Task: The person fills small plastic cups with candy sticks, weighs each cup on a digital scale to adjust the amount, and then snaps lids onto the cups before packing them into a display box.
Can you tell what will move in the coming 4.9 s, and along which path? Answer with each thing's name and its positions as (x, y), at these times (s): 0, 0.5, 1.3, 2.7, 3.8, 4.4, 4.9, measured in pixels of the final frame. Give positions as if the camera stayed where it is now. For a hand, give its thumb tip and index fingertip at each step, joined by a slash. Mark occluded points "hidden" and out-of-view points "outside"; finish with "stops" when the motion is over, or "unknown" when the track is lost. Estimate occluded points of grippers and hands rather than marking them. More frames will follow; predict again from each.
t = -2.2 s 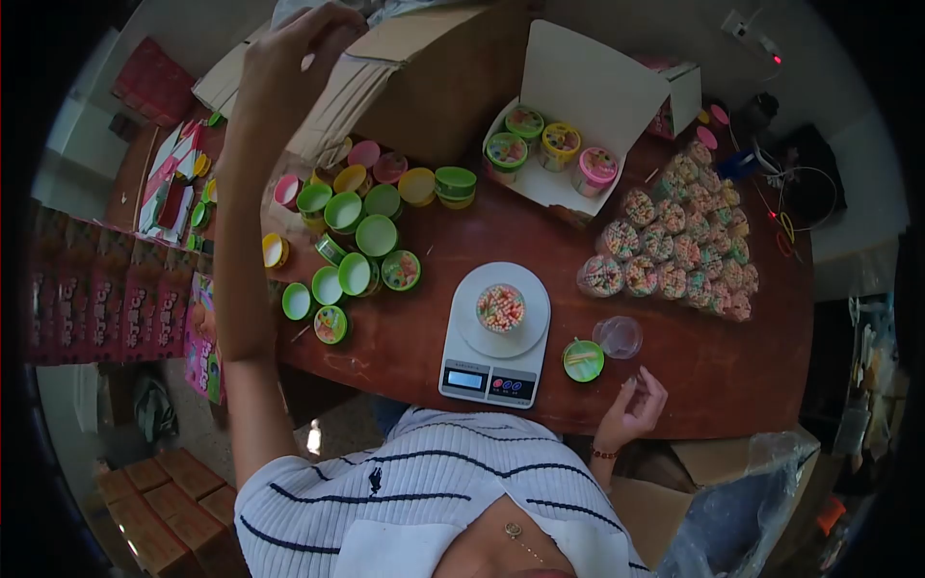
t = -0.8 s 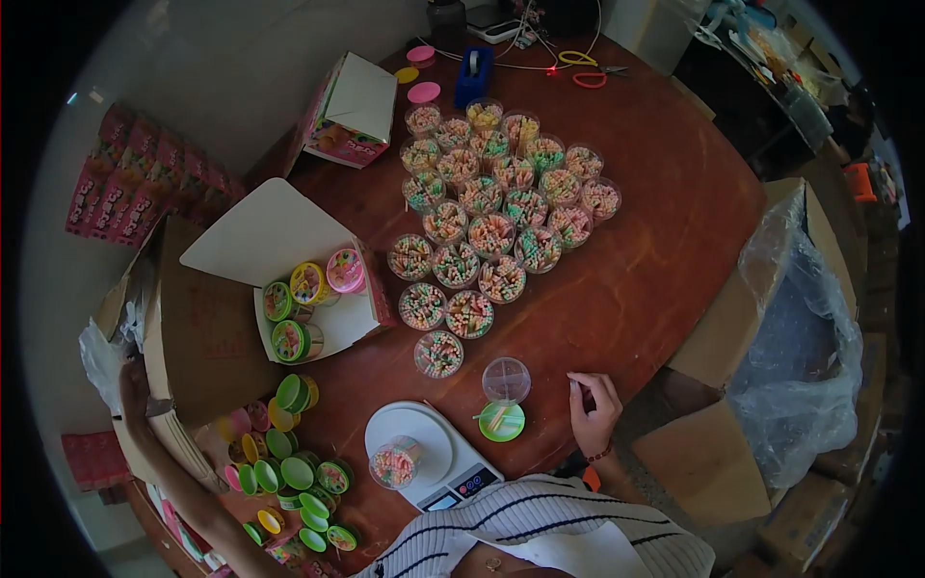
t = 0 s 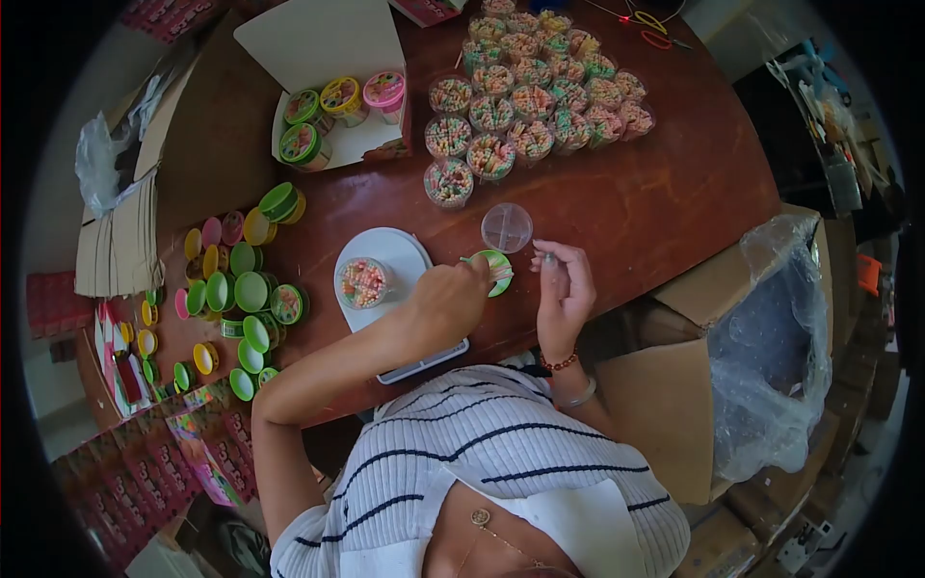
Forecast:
small bunch of candy sticks: hidden hidden hidden hidden hidden (431, 275) (357, 279)
left hand: (483, 290)/(472, 279) (471, 282)/(475, 266) (306, 312)/(302, 293) (325, 306)/(326, 293) (244, 335)/(235, 313) (258, 337)/(253, 319) (254, 345)/(246, 327)
right hand: (543, 258)/(538, 246) (511, 280)/(513, 263) (473, 294)/(466, 284) (374, 283)/(355, 265) (475, 283)/(467, 270) (434, 283)/(429, 268) (366, 283)/(354, 266)

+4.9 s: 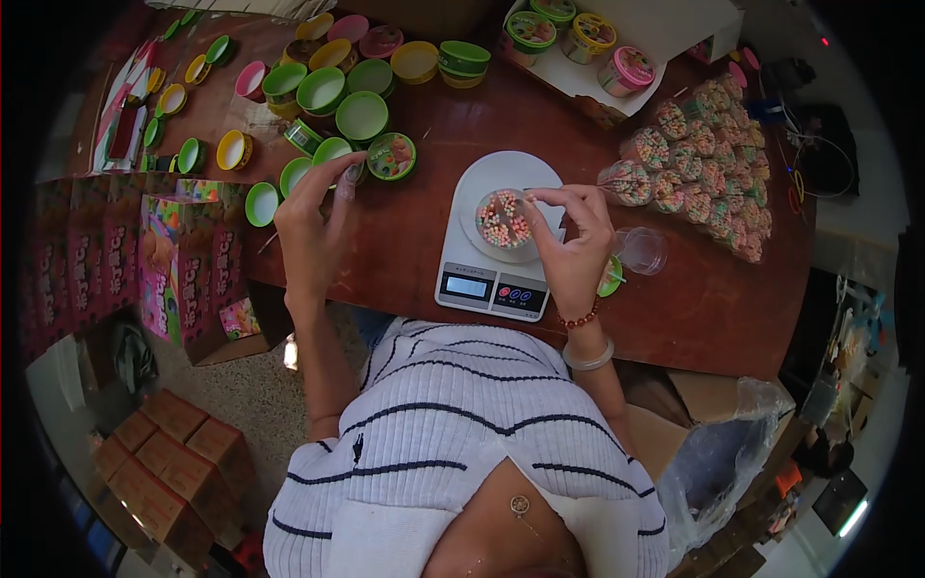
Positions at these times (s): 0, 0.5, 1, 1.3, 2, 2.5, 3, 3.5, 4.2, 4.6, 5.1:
clear cup of candy sticks: (504, 220) (504, 220) (504, 220) (536, 252) (533, 240) (532, 230) (519, 228) (486, 184) (439, 128) stops
green lid with label: (390, 156) (403, 160) (427, 187) (516, 226) (537, 213) (494, 220) (477, 211) (491, 302) (437, 114) stops
clear cup of candy sticks: (747, 247) (747, 247) (747, 247) (747, 247) (747, 247) (747, 247) (747, 247) (747, 247) (764, 289) (541, 223) (522, 217)
left hand: (349, 178)/(357, 151) (390, 188)/(416, 132) (433, 225)/(435, 146) (529, 266)/(542, 188) (558, 239)/(537, 182) (522, 234)/(511, 176) (515, 229)/(505, 180) (527, 324)/(559, 293) (302, 98)/(292, 81) (293, 97)/(271, 66) (252, 82)/(249, 56)
right hand: (529, 210)/(538, 187) (598, 231)/(619, 209) (501, 250)/(554, 184) (499, 274)/(548, 210) (488, 230)/(535, 182) (548, 229)/(524, 191) (594, 191)/(531, 183) (503, 237)/(476, 257) (754, 277)/(778, 283) (522, 245)/(561, 193) (599, 245)/(649, 210)

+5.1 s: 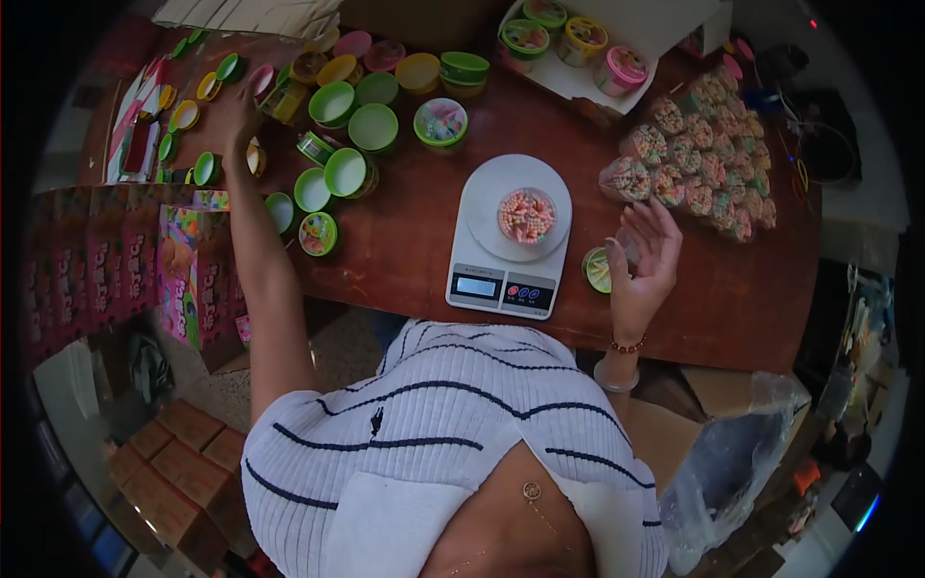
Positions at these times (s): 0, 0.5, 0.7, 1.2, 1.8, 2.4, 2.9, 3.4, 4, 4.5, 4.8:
pink lid with label: (262, 82) (199, 91) (251, 136) (344, 154) (309, 172) (306, 173) (299, 187) (291, 184) (333, 182) (343, 172) (337, 180)
pinch of candy sticks: hidden hidden hidden hidden (614, 273) (552, 241) (517, 215) hidden hidden hidden hidden
left hand: (263, 98)/(258, 73) (221, 85)/(183, 92) (267, 151)/(223, 112) (352, 186)/(316, 119) (321, 200)/(287, 144) (319, 203)/(281, 147) (312, 214)/(275, 161) (302, 211)/(268, 162) (345, 211)/(302, 148) (349, 198)/(317, 137) (345, 209)/(312, 149)
right hand: (600, 239)/(647, 202) (656, 267)/(673, 247) (652, 286)/(659, 273) (611, 274)/(622, 259) (619, 287)/(625, 275) (563, 254)/(566, 234) (525, 238)/(522, 213) (610, 281)/(617, 263) (548, 251)/(588, 198) (594, 269)/(598, 254) (613, 270)/(618, 257)

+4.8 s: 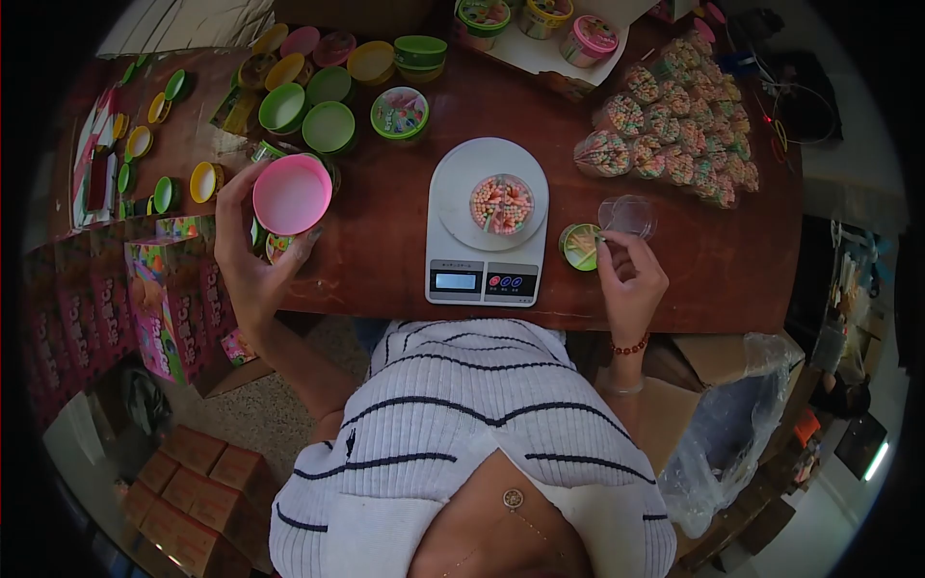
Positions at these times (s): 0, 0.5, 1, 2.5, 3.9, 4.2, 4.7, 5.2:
clear cup of candy sticks: (502, 205) (502, 205) (509, 205) (543, 226) hidden hidden (576, 73) (576, 73)
pink lid with label: (292, 195) (298, 191) (302, 190) (504, 205) (592, 313) (579, 28) (581, 60) (581, 60)
clear cup of candy sticks: (721, 192) (721, 192) (721, 192) (721, 192) (721, 192) (723, 193) (564, 213) (513, 199)
left hand: (306, 224)/(262, 165) (307, 223)/(265, 162) (313, 222)/(271, 160) (536, 231)/(530, 166) (625, 321)/(662, 302) (598, 43)/(582, 4) (493, 28)/(489, 11) (303, 56)/(275, 33)
right hand: (598, 250)/(602, 237) (520, 206)/(541, 161) (482, 226)/(533, 156) (516, 256)/(562, 196) (592, 257)/(565, 252) (707, 194)/(741, 188) (548, 236)/(587, 187) (614, 238)/(666, 206)

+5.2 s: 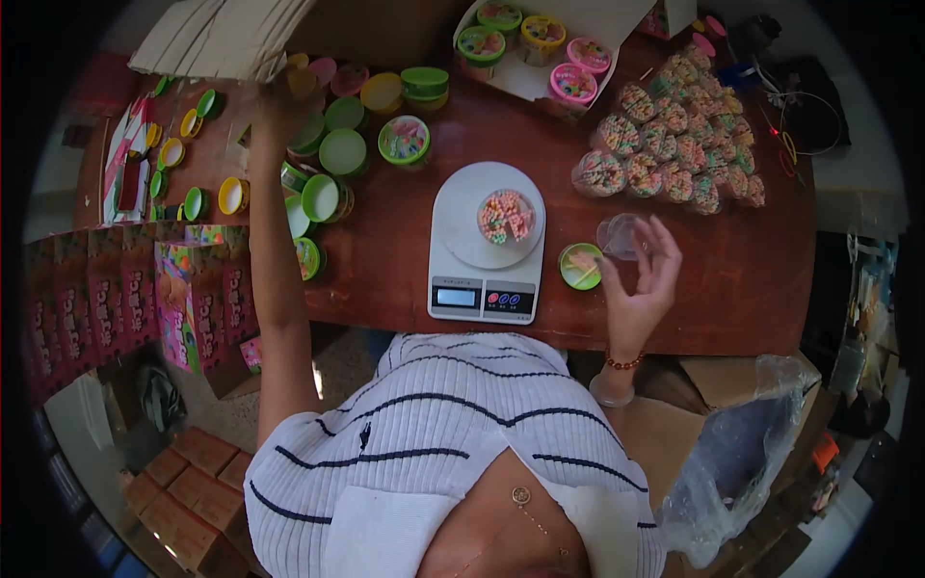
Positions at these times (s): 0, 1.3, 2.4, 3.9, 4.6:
clear cup of candy sticks: (506, 218) (506, 218) (506, 218) (499, 222) (549, 242)
yellow lid with label: (299, 85) (378, 225) (365, 225) (445, 217) (507, 216)
left hand: (320, 86)/(295, 64) (390, 254)/(375, 195) (382, 252)/(359, 194) (440, 253)/(432, 182) (539, 241)/(535, 189)
right hand: (602, 254)/(652, 220) (579, 267)/(579, 255) (521, 205)/(523, 192) (486, 247)/(517, 188) (622, 223)/(553, 186)

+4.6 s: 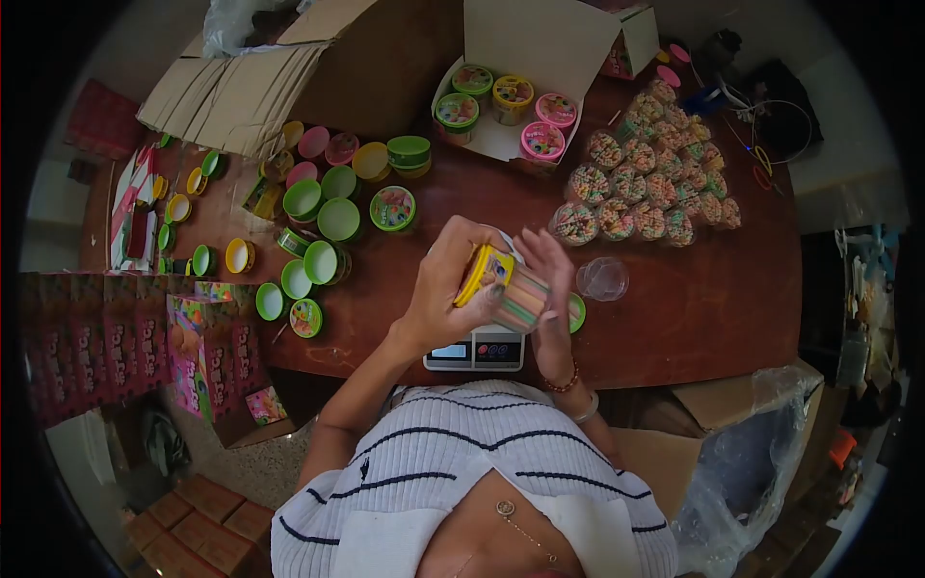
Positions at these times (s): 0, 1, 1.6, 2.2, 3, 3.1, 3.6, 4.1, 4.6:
yellow lid with label: (483, 276) (533, 304) (511, 115) (509, 119) (509, 119) (509, 119) (509, 119) hidden hidden
left hand: (509, 297)/(504, 251) (556, 328)/(572, 283) (531, 164)/(534, 126) (475, 89)/(459, 75) (461, 70)/(447, 28) (453, 71)/(443, 31) (462, 95)/(464, 64) (435, 108)/(440, 88) (468, 150)/(493, 98)
right hand: (586, 272)/(524, 244) (536, 267)/(510, 271) (592, 62)/(632, 36) (577, 99)/(587, 107) (564, 109)/(580, 69) (568, 107)/(576, 78) (563, 117)/(576, 97) (576, 119)/(571, 102) (525, 170)/(530, 105)

